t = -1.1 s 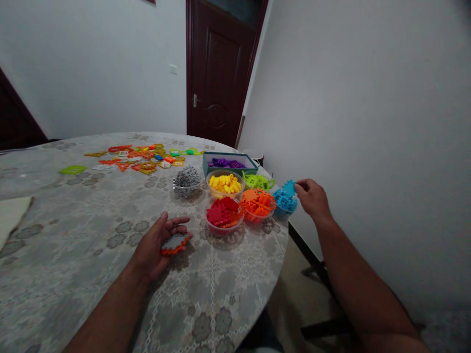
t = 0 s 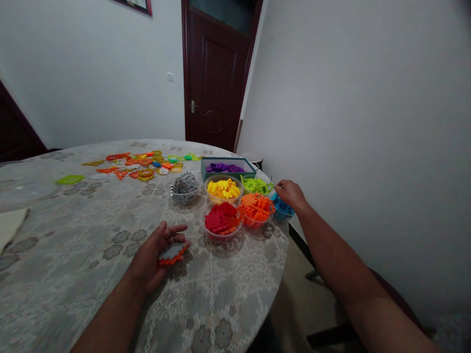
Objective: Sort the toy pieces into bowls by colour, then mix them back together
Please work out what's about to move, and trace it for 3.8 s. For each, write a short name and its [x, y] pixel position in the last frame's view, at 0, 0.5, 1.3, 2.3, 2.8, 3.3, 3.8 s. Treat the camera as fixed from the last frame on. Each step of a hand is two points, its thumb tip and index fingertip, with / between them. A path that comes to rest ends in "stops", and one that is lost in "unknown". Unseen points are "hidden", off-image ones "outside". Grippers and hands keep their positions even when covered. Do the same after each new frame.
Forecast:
grey gear-shaped piece: [172, 252] [172, 255] [186, 217] hidden hidden hidden hidden
orange gear-shaped piece: [174, 259] [175, 262] [175, 254] [169, 235] [173, 243] [256, 202] hidden
left hand: [169, 227]/[184, 228] [164, 225]/[185, 230] [180, 248]/[182, 231] [173, 237]/[172, 222] [177, 241]/[184, 225] [182, 238]/[184, 227] [181, 238]/[181, 229]
right hand: [277, 186]/[277, 188] [211, 259]/[200, 248] [192, 220]/[187, 219] [173, 253]/[161, 251] [174, 258]/[165, 260] [261, 201]/[261, 201] [277, 197]/[277, 197]

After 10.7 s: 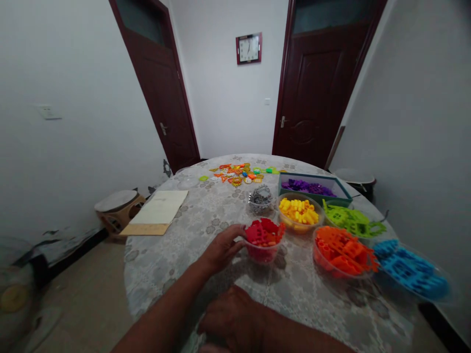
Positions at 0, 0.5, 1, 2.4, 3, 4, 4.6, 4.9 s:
medium clear plastic bowl: [263, 243] [219, 226] [213, 211] [280, 256] [284, 257] stops
bunch of red toy pieces: [263, 234] [218, 222] [209, 211] [208, 226] [209, 224] [211, 229] stops
left hand: [245, 244]/[248, 242] [204, 219]/[207, 224] [199, 216]/[207, 220] [265, 246]/[266, 242] [210, 236]/[212, 226] [208, 247]/[212, 238] [213, 247]/[216, 229] [218, 223]/[221, 211]
right hand: outside/[200, 343] [209, 340]/[206, 324] [213, 332]/[207, 320] outside/[202, 340] [213, 300]/[211, 296] [215, 293]/[210, 292] [219, 291]/[212, 289] [218, 291]/[214, 289]

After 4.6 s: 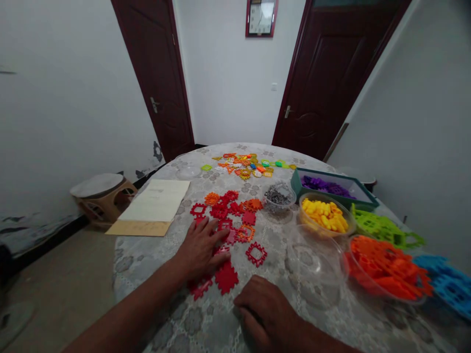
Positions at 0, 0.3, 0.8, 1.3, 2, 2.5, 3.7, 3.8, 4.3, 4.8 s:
small clear plastic bowl: [279, 199] [279, 199] [279, 199] [279, 199] [279, 199] [278, 195] [219, 201] [222, 196] [275, 190] [279, 201]
bunch of red toy pieces: [224, 235] [225, 235] [224, 233] [224, 227] [233, 223] stops
bunch of grey toy pieces: [279, 194] [279, 194] [279, 194] [279, 194] [279, 194] [278, 192] [241, 229] stops
left hand: [226, 252]/[228, 230] [229, 222]/[232, 207] [227, 214]/[226, 202] [205, 308]/[218, 263] [253, 223]/[259, 215] [275, 207]/[273, 209] [206, 215]/[208, 217] [209, 211]/[212, 212] [269, 191]/[267, 193] [263, 206]/[265, 198]
right hand: [244, 313]/[237, 312] [242, 312]/[236, 309] [235, 309]/[230, 307] [223, 332]/[214, 306] [229, 316]/[227, 309] [231, 320]/[227, 311] [235, 312]/[232, 314] [235, 313]/[233, 314] [232, 315]/[231, 308] [231, 320]/[232, 310]

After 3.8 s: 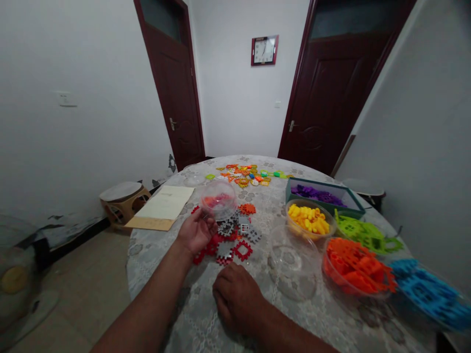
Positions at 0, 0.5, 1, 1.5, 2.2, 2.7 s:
small clear plastic bowl: [218, 199] [266, 196] [270, 207] stops
bunch of red toy pieces: [222, 239] [222, 239] [222, 239] [223, 230] [219, 235] [221, 234]
bunch of grey toy pieces: [234, 232] [234, 232] [234, 232] [235, 230] [219, 228] [226, 228]
left hand: [205, 210]/[207, 210] [258, 196]/[256, 198] [254, 210]/[256, 203] [240, 213]/[239, 211] [193, 232]/[197, 221] [223, 226]/[219, 216]

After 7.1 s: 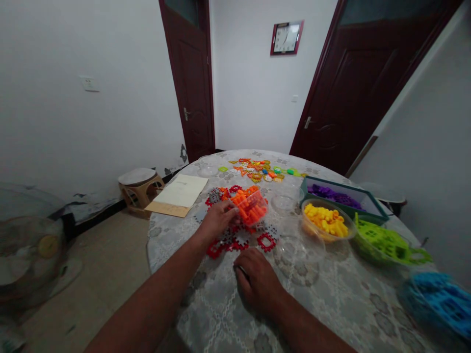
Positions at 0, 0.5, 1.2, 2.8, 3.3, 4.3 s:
large clear plastic bowl: [250, 208] [240, 197] [229, 186] [360, 295] stops
bunch of red toy pieces: [234, 233] [234, 233] [234, 233] [234, 233] [243, 223] [238, 227]
bunch of orange toy pieces: [249, 206] [240, 200] [240, 211] [241, 202] [244, 206] [243, 206]
left hand: [240, 211]/[239, 213] [226, 207]/[227, 208] [216, 201]/[219, 198] [260, 224]/[262, 215] [253, 215]/[249, 204] [242, 206]/[233, 192]

